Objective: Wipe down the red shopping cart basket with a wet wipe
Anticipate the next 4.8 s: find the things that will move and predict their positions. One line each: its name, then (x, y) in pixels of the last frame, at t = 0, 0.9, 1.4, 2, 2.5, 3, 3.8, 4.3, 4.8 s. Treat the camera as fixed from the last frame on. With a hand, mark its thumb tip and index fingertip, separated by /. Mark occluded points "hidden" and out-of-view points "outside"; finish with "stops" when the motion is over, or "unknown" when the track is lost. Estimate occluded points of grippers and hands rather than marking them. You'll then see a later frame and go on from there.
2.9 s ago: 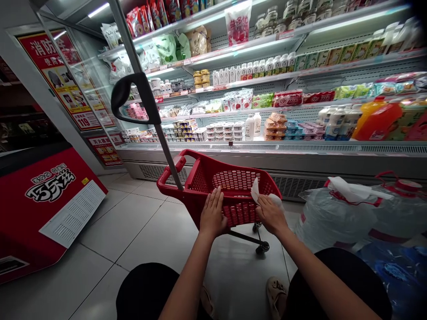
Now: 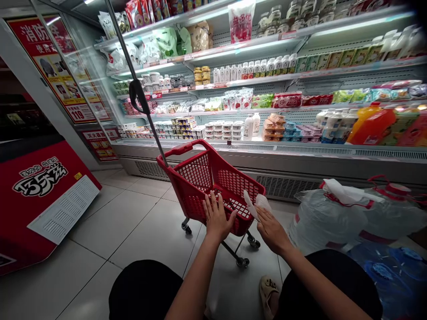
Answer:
white wet wipe: (257, 204) (247, 203) (239, 214) (255, 190) (252, 214) (243, 220) (226, 209) (215, 208) (219, 191)
left hand: (234, 210)/(220, 194) (218, 214)/(208, 195) (211, 215)/(206, 195) (204, 214)/(207, 195) (201, 208)/(204, 195) (230, 230)/(230, 215) (210, 226)/(215, 215) (206, 224)/(204, 211) (208, 230)/(210, 214)
right hand: (258, 220)/(251, 205) (249, 221)/(241, 204) (252, 230)/(240, 212) (253, 219)/(243, 200) (260, 233)/(246, 219) (259, 240)/(240, 226) (244, 221)/(227, 213) (229, 224)/(215, 213) (227, 203)/(218, 194)

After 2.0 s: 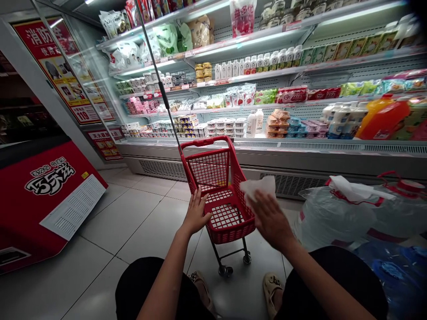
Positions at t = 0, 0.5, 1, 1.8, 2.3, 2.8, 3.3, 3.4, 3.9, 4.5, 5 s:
red shopping cart: (218, 189) (222, 189) (223, 189) (218, 188) (213, 191) (208, 190) (210, 192) (210, 191) (215, 189) (225, 189) (225, 188)
white wet wipe: (258, 188) (255, 213) (246, 218) (229, 207) (218, 207) (222, 190) (207, 210) (215, 198) (236, 177) (255, 171) (243, 180)
left hand: (207, 212)/(209, 194) (204, 207)/(206, 194) (233, 228)/(233, 213) (213, 224)/(218, 213) (209, 222)/(207, 210) (211, 229)/(213, 213) (201, 230)/(200, 213) (201, 229)/(201, 212) (193, 220)/(196, 204) (208, 211)/(221, 195) (219, 210)/(222, 195)
right hand: (256, 218)/(246, 198) (263, 231)/(249, 217) (262, 238)/(243, 224) (247, 220)/(230, 212) (232, 222)/(218, 212) (230, 202)/(220, 193) (221, 224)/(208, 214) (226, 210)/(215, 202) (242, 188)/(233, 179) (262, 186)/(252, 173) (253, 193)/(243, 183)

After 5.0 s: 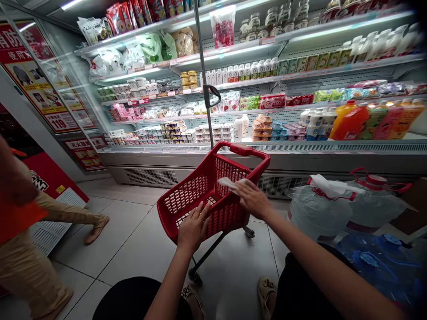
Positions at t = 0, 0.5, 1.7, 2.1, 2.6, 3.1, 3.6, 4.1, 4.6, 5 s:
white wet wipe: (230, 185) (227, 190) (219, 196) (250, 166) (233, 182) (250, 172) (249, 177) (257, 171) (242, 180) (236, 188)
left hand: (207, 218)/(210, 202) (209, 218)/(211, 202) (212, 222)/(212, 204) (212, 222)/(212, 204) (212, 223)/(212, 204) (213, 225)/(212, 205) (208, 225)/(210, 207) (208, 225)/(211, 207) (207, 225)/(210, 208) (214, 224)/(214, 206)
right hand: (241, 198)/(231, 188) (237, 204)/(226, 193) (226, 211)/(216, 200) (256, 179)/(250, 169) (244, 191)/(233, 180) (247, 190)/(240, 181) (244, 192)/(237, 183) (260, 184)/(252, 173) (248, 194)/(238, 184) (236, 204)/(229, 193)

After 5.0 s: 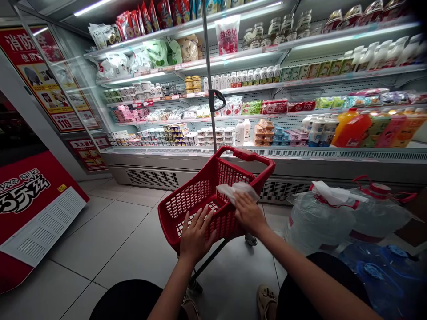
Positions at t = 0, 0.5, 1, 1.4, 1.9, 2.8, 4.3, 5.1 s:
white wet wipe: (238, 192) (247, 180) (218, 210) (240, 189) (240, 185) (254, 179) (232, 202) (245, 209)
left hand: (215, 229)/(215, 210) (212, 230)/(212, 210) (212, 231)/(211, 209) (210, 229)/(211, 209) (204, 230)/(210, 211) (206, 231)/(208, 210) (217, 244)/(220, 225) (212, 233)/(217, 218)
right hand: (237, 209)/(230, 197) (253, 194)/(243, 183) (219, 231)/(208, 215) (243, 204)/(233, 193) (249, 198)/(239, 187) (254, 194)/(248, 181) (237, 223)/(227, 210) (253, 233)/(243, 216)

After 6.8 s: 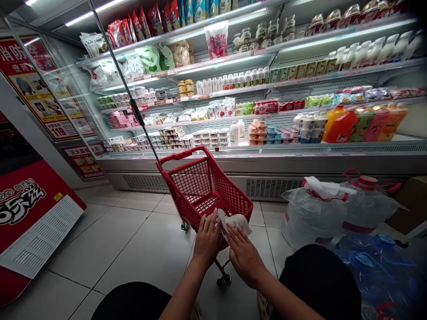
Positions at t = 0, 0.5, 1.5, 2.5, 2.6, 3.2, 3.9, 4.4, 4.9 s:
white wet wipe: (234, 224) (247, 203) (243, 207) (238, 205) (251, 203) (237, 206) (222, 199) (201, 198) (194, 197)
left hand: (224, 232)/(223, 217) (222, 225)/(227, 211) (229, 222)/(225, 201) (213, 219)/(216, 198) (209, 219)/(216, 198) (213, 218)/(216, 198) (198, 218)/(198, 195) (196, 216)/(199, 197) (193, 214)/(192, 196)
right hand: (233, 248)/(220, 230) (249, 224)/(244, 211) (235, 223)/(230, 206) (236, 220)/(227, 204) (248, 218)/(240, 202) (234, 220)/(229, 203) (219, 212)/(211, 197) (200, 212)/(191, 199) (193, 212)/(182, 200)

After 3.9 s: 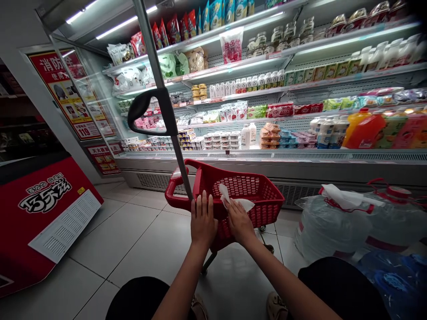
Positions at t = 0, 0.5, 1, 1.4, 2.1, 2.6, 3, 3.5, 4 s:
white wet wipe: (235, 201) (214, 199) (208, 197) (238, 200) (254, 200) (232, 200) (269, 199) (233, 199) (249, 200)
left hand: (212, 218)/(212, 196) (210, 216)/(213, 197) (207, 214)/(208, 196) (209, 218)/(215, 198) (203, 216)/(209, 199) (213, 217)/(219, 199) (209, 217)/(217, 198) (217, 214)/(219, 197) (212, 217)/(217, 199)
right hand: (232, 214)/(224, 199) (214, 213)/(205, 199) (207, 211)/(197, 200) (238, 214)/(227, 201) (253, 213)/(243, 200) (229, 213)/(221, 200) (265, 209)/(257, 198) (227, 212)/(220, 201) (245, 210)/(238, 200)

